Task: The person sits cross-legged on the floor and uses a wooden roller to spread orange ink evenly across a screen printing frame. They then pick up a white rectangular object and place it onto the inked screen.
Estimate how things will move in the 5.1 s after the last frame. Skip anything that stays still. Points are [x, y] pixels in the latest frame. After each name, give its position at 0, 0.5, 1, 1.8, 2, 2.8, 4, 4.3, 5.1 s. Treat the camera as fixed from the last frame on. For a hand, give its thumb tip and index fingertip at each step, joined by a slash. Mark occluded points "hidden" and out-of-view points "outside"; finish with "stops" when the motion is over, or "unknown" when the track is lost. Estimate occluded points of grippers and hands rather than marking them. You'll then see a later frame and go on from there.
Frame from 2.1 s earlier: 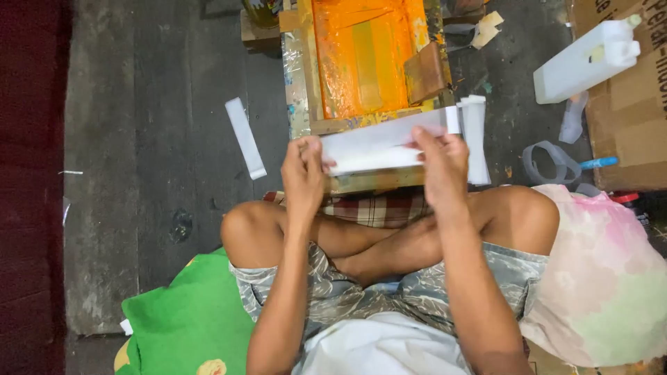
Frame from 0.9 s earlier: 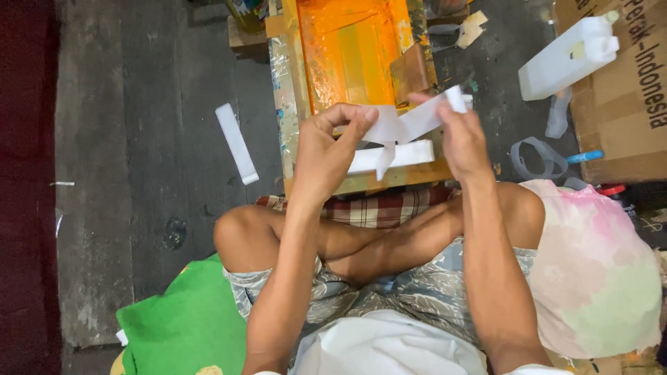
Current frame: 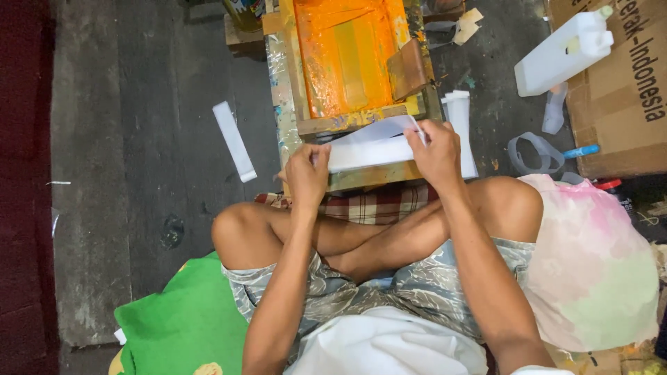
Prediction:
translucent white fabric strip: [375, 131] [375, 134] [385, 129] [378, 155] [411, 175] [364, 183] [372, 175] [430, 131] [381, 169]
left hand: [325, 146]/[324, 157] [324, 153]/[322, 162] [302, 144]/[311, 144] [317, 168]/[329, 159] [343, 182]/[355, 173] [355, 201]/[341, 153] [320, 179]/[321, 178] [350, 175]/[346, 146] [341, 164]/[353, 153]
right hand: [407, 134]/[412, 131] [409, 137]/[416, 140] [440, 125]/[439, 121] [409, 159]/[410, 158] [362, 176]/[357, 169] [384, 191]/[384, 170] [407, 164]/[403, 177] [464, 141]/[465, 149] [407, 161]/[407, 170]

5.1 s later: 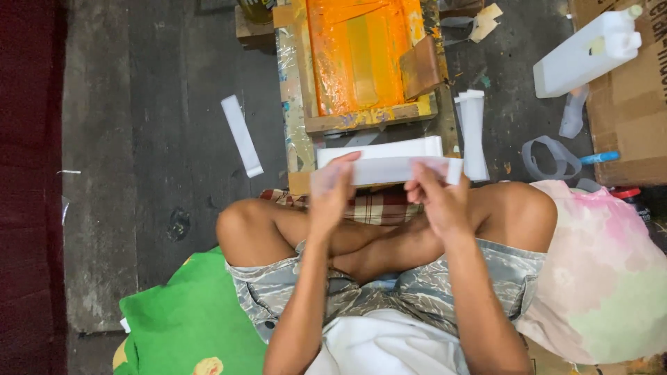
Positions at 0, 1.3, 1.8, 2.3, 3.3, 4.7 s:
translucent white fabric strip: [388, 171] [416, 143] [397, 144] [417, 143] [457, 132] [451, 133]
left hand: [346, 164]/[359, 154] [354, 167]/[360, 161] [318, 138]/[301, 119] [359, 170]/[354, 145] [381, 168]/[376, 137] [388, 172]/[388, 137]
right hand: [415, 163]/[414, 172] [471, 126]/[470, 123] [422, 155]/[422, 150] [433, 149]/[434, 145] [486, 140]/[485, 139] [487, 139]/[486, 135]

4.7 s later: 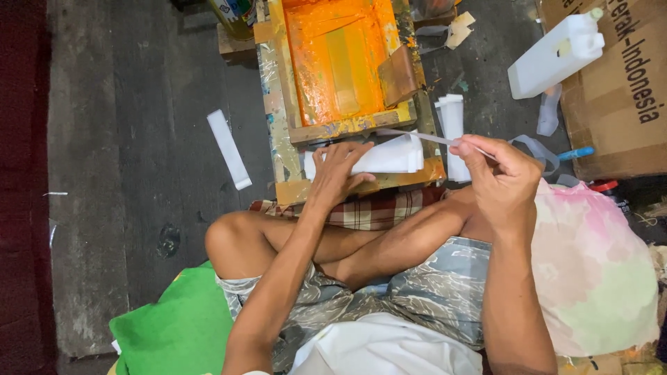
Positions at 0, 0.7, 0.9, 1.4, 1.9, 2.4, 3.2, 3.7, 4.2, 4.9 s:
translucent white fabric strip: [429, 138] [421, 140] [404, 150] [362, 144] [349, 80] [348, 88] [345, 90] [345, 91] [352, 124] hidden
wooden printing screen with orange ink: [341, 60] [341, 60] [341, 60] [338, 52] outside outside outside outside [345, 40] [349, 58]
left hand: [374, 178]/[372, 144] [376, 179]/[371, 145] [332, 144]/[327, 135] [296, 142]/[288, 132] [266, 57]/[255, 52] [265, 53]/[257, 50] [267, 57]/[258, 52] [266, 55]/[260, 53] [294, 122]/[280, 114] [321, 148]/[316, 130]
right hand: [463, 142]/[462, 138] [449, 147]/[450, 143] [423, 156]/[419, 155] [382, 163]/[368, 158] [363, 131]/[360, 114] [368, 132]/[354, 116] [358, 136]/[348, 127] [358, 136]/[350, 127] [406, 142]/[398, 136] [399, 160]/[394, 132]

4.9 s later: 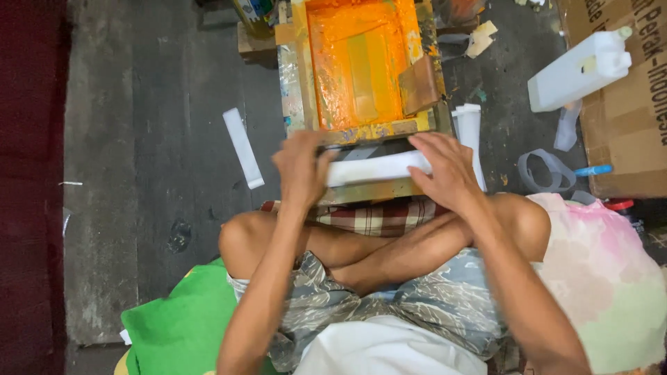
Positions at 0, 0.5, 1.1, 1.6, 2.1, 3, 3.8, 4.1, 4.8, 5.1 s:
wooden squeegee: [419, 84] [419, 84] [419, 84] [401, 38] outside [353, 30] [360, 60] [366, 84] outside [359, 49]
left hand: [334, 153]/[330, 135] [345, 187]/[349, 159] [342, 166]/[335, 144] [325, 81]/[315, 66] [318, 65]/[321, 56] [349, 93]/[339, 79] [339, 107]/[342, 98] [345, 122]/[339, 97] [334, 56]/[340, 45] [337, 100]/[344, 89]
right hand: [411, 168]/[408, 140] [417, 175]/[403, 149] [425, 145]/[429, 122] [408, 81]/[418, 74] [366, 51]/[358, 43] [368, 90]/[372, 67] [381, 100]/[375, 92] [381, 115]/[379, 85] [374, 48]/[371, 38] [386, 95]/[379, 89]

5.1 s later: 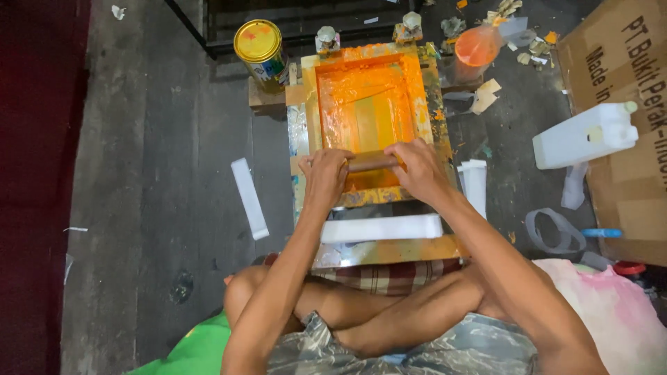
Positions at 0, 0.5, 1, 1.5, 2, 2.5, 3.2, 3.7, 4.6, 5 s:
wooden squeegee: [371, 162] [368, 147] [366, 120] [374, 179] [366, 119] [368, 145] [370, 143] [367, 119] [367, 138] [367, 116]
left hand: [345, 165]/[352, 155] [348, 163]/[340, 134] [343, 125]/[350, 116] [350, 186]/[353, 168] [344, 136]/[336, 108] [342, 151]/[348, 140] [346, 161]/[340, 131] [342, 127]/[346, 116] [348, 154]/[341, 128] [342, 122]/[350, 111]
right hand: [393, 164]/[387, 159] [389, 158]/[388, 125] [385, 123]/[379, 114] [398, 183]/[390, 171] [383, 130]/[387, 94] [390, 145]/[383, 140] [389, 152]/[389, 117] [388, 123]/[381, 113] [387, 146]/[386, 115] [389, 118]/[383, 111]

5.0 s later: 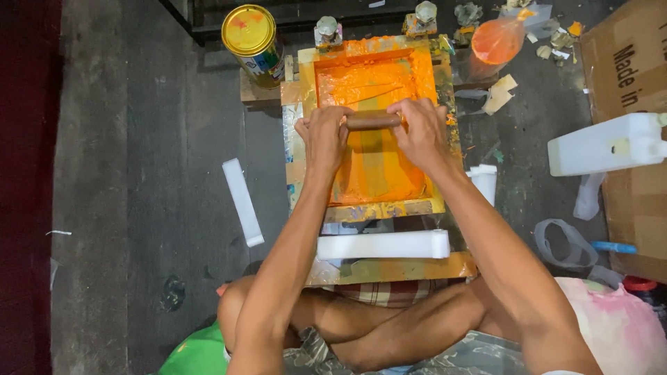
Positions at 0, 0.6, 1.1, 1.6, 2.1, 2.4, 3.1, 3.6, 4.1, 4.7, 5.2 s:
wooden squeegee: [372, 122] [378, 190] [371, 119] [374, 159] [374, 173] [369, 127] [376, 185] [372, 153] [371, 129] [375, 184] [370, 113]
left hand: [344, 126]/[352, 115] [347, 199]/[351, 176] [347, 136]/[339, 105] [343, 158]/[349, 156] [351, 189]/[346, 161] [347, 143]/[339, 115] [347, 185]/[354, 175] [345, 168]/[338, 137] [341, 132]/[349, 123] [345, 197]/[349, 171] [344, 127]/[342, 110]
right hand: [396, 124]/[390, 116] [403, 200]/[397, 181] [392, 132]/[396, 96] [401, 156]/[389, 158] [400, 187]/[398, 152] [392, 141]/[395, 102] [402, 188]/[390, 182] [396, 165]/[395, 126] [390, 131]/[384, 124] [398, 198]/[394, 166] [391, 123]/[392, 91]

